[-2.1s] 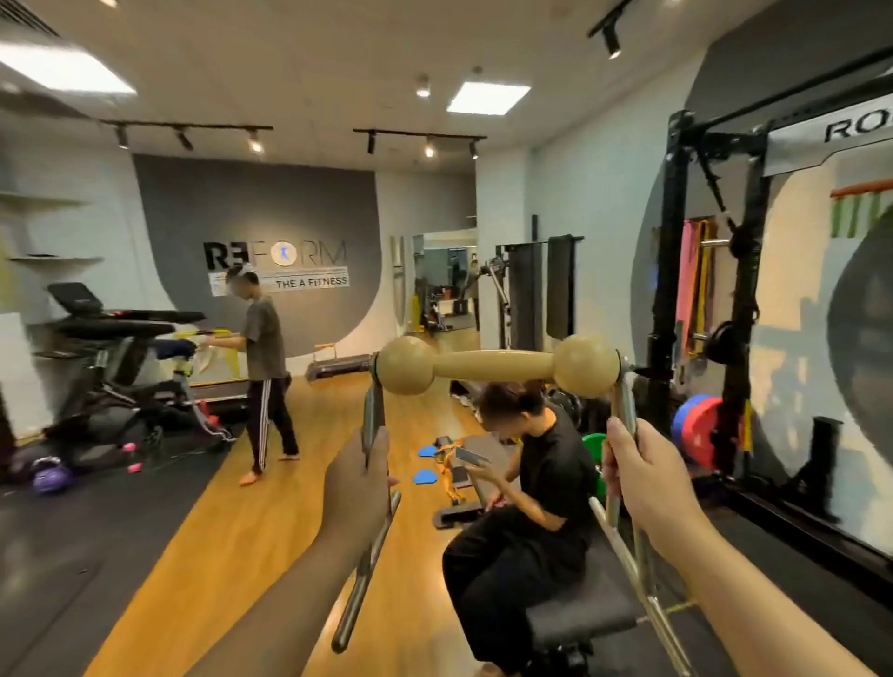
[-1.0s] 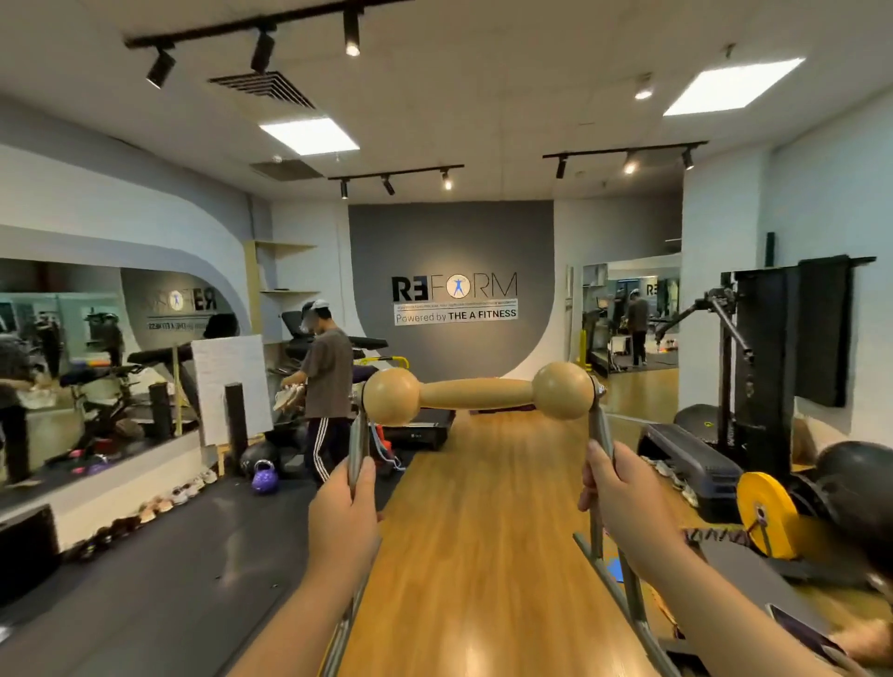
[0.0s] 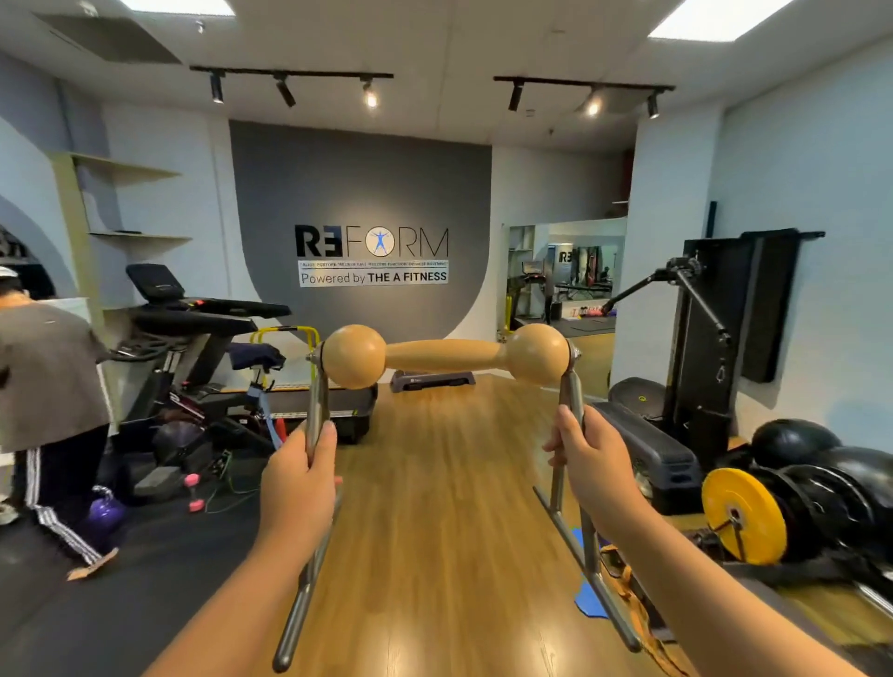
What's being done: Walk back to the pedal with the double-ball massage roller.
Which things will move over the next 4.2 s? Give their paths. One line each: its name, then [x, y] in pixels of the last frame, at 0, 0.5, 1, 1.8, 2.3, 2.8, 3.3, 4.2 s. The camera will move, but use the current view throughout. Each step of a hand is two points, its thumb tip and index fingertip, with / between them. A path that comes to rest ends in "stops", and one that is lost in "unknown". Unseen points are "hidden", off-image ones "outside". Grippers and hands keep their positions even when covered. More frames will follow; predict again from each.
wooden double-ball massage roller on metal stand: [445, 355] [442, 320] [444, 300] [467, 284] stops
left hand: [327, 425]/[338, 446] [380, 357]/[385, 372] [403, 323]/[406, 332] [441, 298]/[441, 305] [442, 297]/[443, 303] [449, 289]/[450, 294] [461, 288]/[463, 292] [457, 291]/[458, 296]
right hand: [564, 408]/[552, 430] [505, 347]/[499, 360] [488, 319]/[483, 329] [495, 298]/[491, 304] [486, 295]/[483, 300] [486, 289]/[484, 294] [493, 287]/[491, 290] [486, 290]/[484, 292]

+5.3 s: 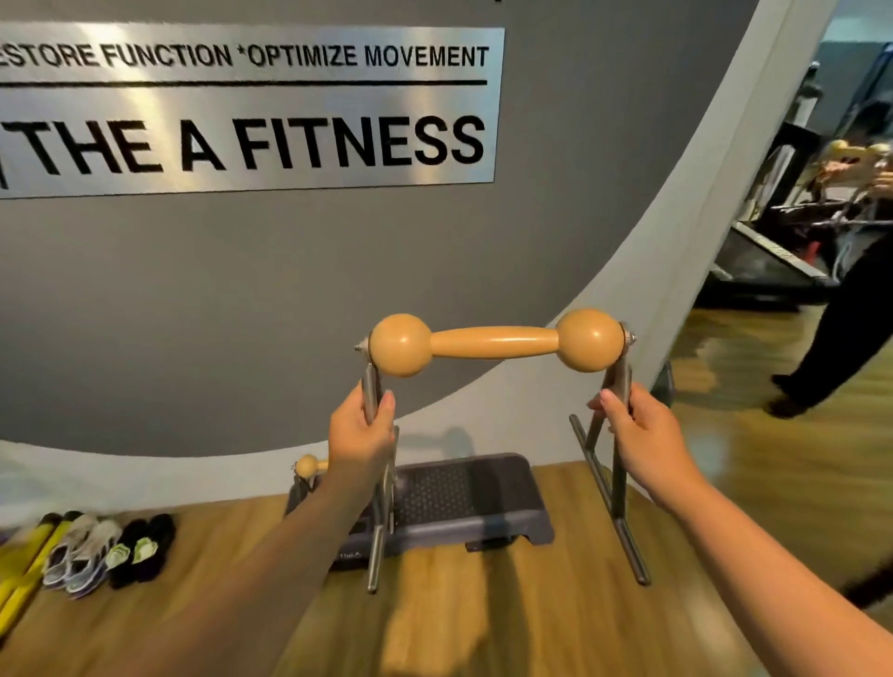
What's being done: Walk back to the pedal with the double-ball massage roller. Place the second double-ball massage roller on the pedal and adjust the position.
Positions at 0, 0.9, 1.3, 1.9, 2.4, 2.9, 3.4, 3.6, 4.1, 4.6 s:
wooden double-ball massage roller on metal stand: [494, 342] [490, 368] [479, 416] [468, 442] stops
left hand: [388, 397]/[386, 413] [436, 396]/[439, 400] [434, 440]/[428, 447] [427, 463]/[424, 468] [431, 468]/[431, 465] [437, 465]/[436, 463] [435, 476]/[429, 467] [434, 480]/[423, 462] [435, 447]/[427, 434] [437, 404]/[430, 387]
right hand: [604, 391]/[592, 402] [543, 391]/[536, 396] [525, 439]/[530, 447] [509, 462]/[513, 469] [510, 465]/[513, 471] [510, 462]/[514, 471] [511, 472]/[513, 469] [517, 470]/[527, 454] [502, 436]/[515, 421] [478, 397]/[488, 378]

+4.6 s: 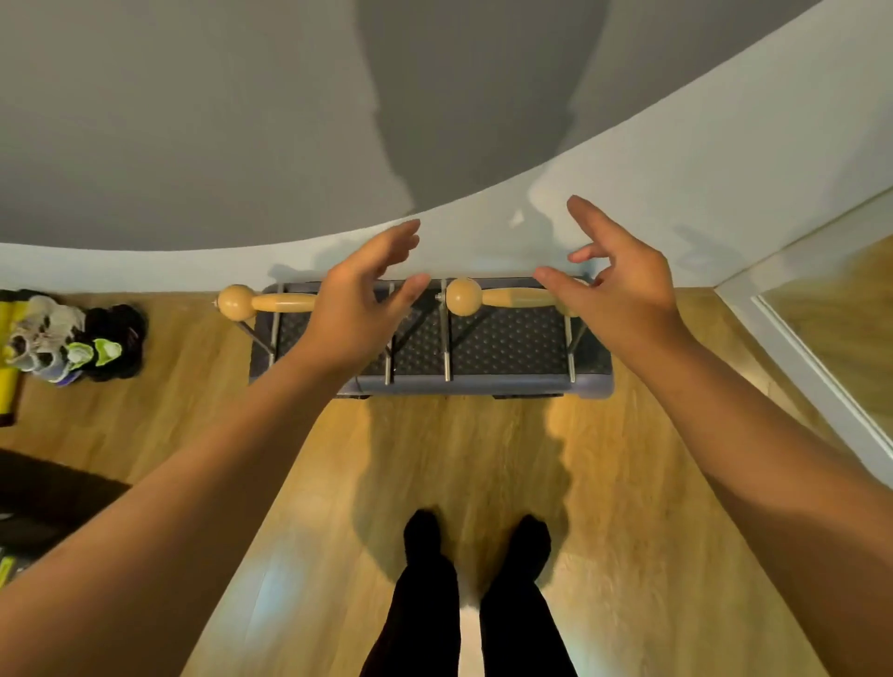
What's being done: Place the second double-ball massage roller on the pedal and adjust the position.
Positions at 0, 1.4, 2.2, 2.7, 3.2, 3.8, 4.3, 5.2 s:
wooden double-ball massage roller on metal stand: [519, 297] [519, 297] [519, 297] [518, 297] [516, 295] [499, 296] [492, 297] [487, 296]
wooden double-ball massage roller on metal stand: [286, 302] [286, 302] [286, 302] [289, 300] [290, 299] [312, 293] [322, 298] [325, 296]
left hand: [424, 281]/[412, 224] [214, 263]/[191, 137] [332, 313]/[330, 258] [331, 322]/[330, 305] [329, 315]/[316, 310] [346, 306]/[336, 303] [358, 312]/[345, 307] [367, 306]/[353, 305]
right hand: [540, 265]/[581, 199] [372, 279]/[424, 141] [459, 333]/[467, 276] [480, 319]/[489, 280] [483, 305]/[494, 304] [474, 302]/[472, 305] [475, 299]/[467, 305] [466, 299]/[463, 301]

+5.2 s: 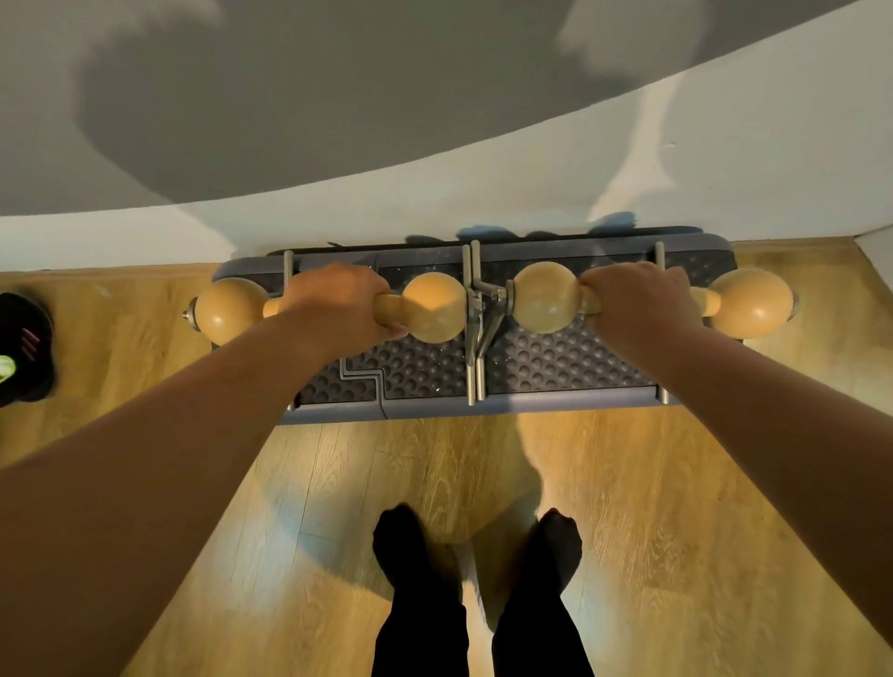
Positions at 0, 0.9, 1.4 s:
wooden double-ball massage roller on metal stand: [332, 310] [342, 312] [345, 328]
left hand: [409, 320]/[383, 317] [409, 322]/[380, 314] [394, 335]/[386, 298]
right hand: [595, 302]/[587, 305] [589, 306]/[586, 305] [582, 327]/[577, 281]

